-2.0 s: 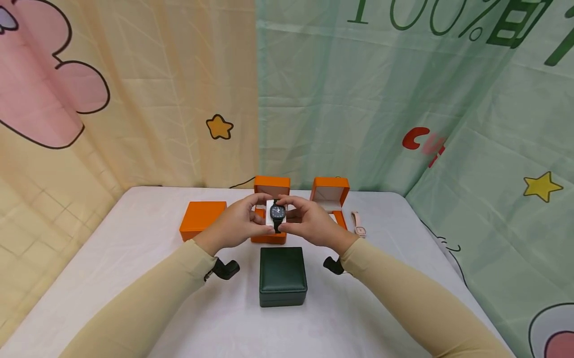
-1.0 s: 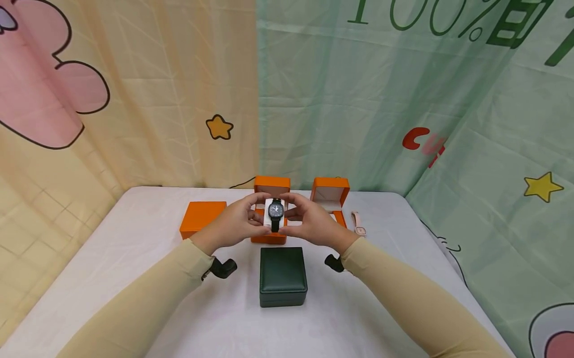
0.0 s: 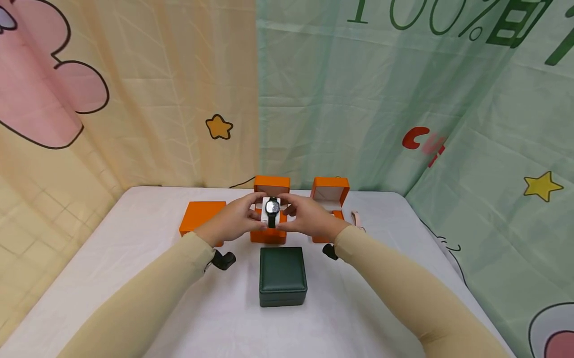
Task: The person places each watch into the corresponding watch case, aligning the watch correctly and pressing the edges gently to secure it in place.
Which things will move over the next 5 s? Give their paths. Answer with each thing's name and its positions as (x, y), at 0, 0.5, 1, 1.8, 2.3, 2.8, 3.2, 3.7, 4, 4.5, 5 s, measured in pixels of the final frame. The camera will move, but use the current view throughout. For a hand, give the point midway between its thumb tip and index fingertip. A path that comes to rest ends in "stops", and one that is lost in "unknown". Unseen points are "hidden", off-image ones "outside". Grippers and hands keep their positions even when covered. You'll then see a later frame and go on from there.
left hand: (266, 211) (265, 215) (265, 219) (266, 222) stops
right hand: (272, 213) (271, 216) (270, 221) (272, 224) stops

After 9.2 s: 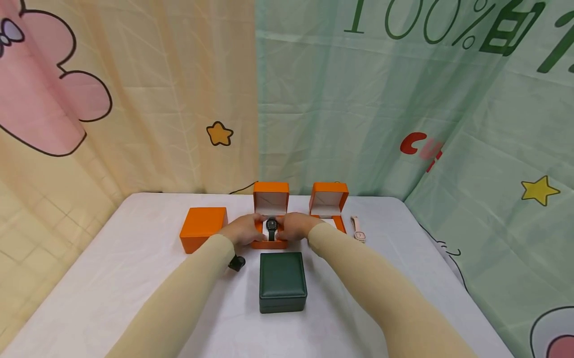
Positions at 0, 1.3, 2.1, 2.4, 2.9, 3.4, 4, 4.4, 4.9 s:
left hand: (265, 230) (264, 230) (252, 209) (249, 187) (256, 187) (255, 188) (255, 191) stops
right hand: (275, 233) (273, 232) (287, 209) (285, 184) (282, 184) (281, 186) (282, 188) (282, 190) (282, 193)

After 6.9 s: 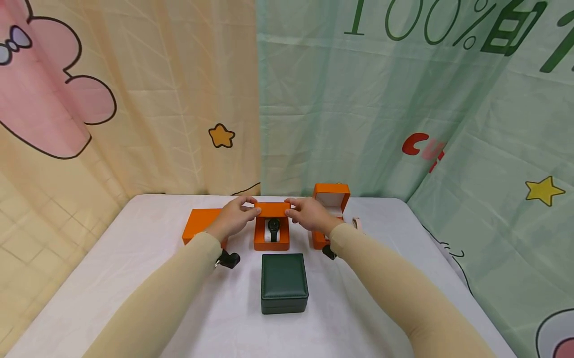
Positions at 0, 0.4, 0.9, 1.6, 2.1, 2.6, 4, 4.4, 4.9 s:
orange watch box: (272, 229) (270, 229) (270, 230) (269, 230) (270, 231) (272, 232) (287, 230) stops
pink watch: (358, 224) (358, 224) (358, 224) (358, 224) (358, 224) (358, 224) (358, 224) (358, 224) (381, 237)
left hand: (257, 207) (256, 210) (256, 215) (256, 222) (257, 232) (257, 233) (294, 214) (314, 219) (321, 225)
right hand: (282, 207) (282, 210) (281, 215) (280, 224) (281, 233) (282, 232) (360, 222) (365, 233) (362, 236)

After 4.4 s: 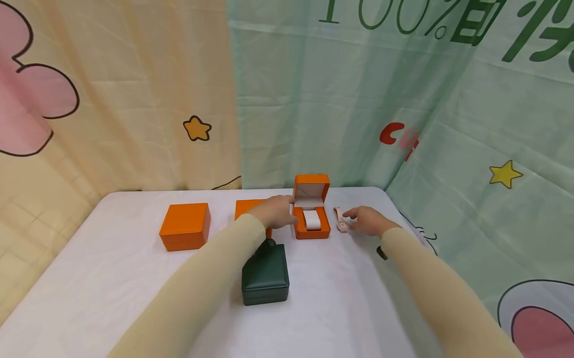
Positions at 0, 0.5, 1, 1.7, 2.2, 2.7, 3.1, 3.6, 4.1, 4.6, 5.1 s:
pink watch: (343, 226) (342, 225) (342, 225) (344, 226) (344, 227) (344, 227) (343, 228) (344, 230) (344, 228) (339, 220) (320, 213)
white watch cushion: (312, 220) (312, 220) (313, 220) (314, 220) (315, 221) (316, 220) (316, 215) (305, 211) (275, 210) (259, 215) (260, 214)
left hand: (294, 211) (302, 217) (305, 221) (304, 227) (304, 228) (306, 226) (309, 220) (299, 213) (271, 211) (254, 215) (256, 215)
right hand: (345, 223) (342, 225) (339, 228) (339, 229) (338, 228) (337, 229) (337, 228) (338, 230) (338, 228) (334, 219) (318, 213)

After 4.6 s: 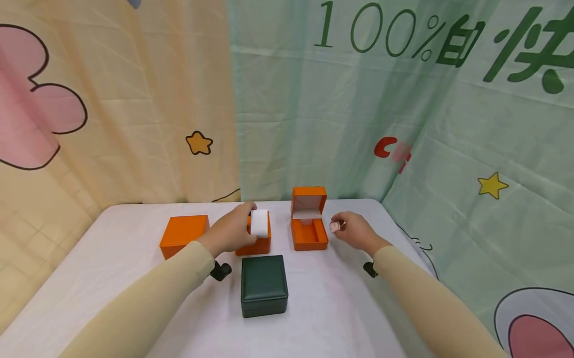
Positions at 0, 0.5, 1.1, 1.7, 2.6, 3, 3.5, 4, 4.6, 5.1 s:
pink watch: (335, 227) (318, 220) (301, 216) (291, 217) (284, 219) (283, 217) stops
white watch cushion: (259, 223) (260, 222) (267, 221) (271, 224) (274, 225) (273, 224) (273, 221) stops
left hand: (253, 224) (256, 224) (263, 223) (267, 225) (271, 227) (270, 225) (268, 223) stops
right hand: (331, 229) (316, 223) (299, 219) (288, 220) (281, 221) (280, 219) stops

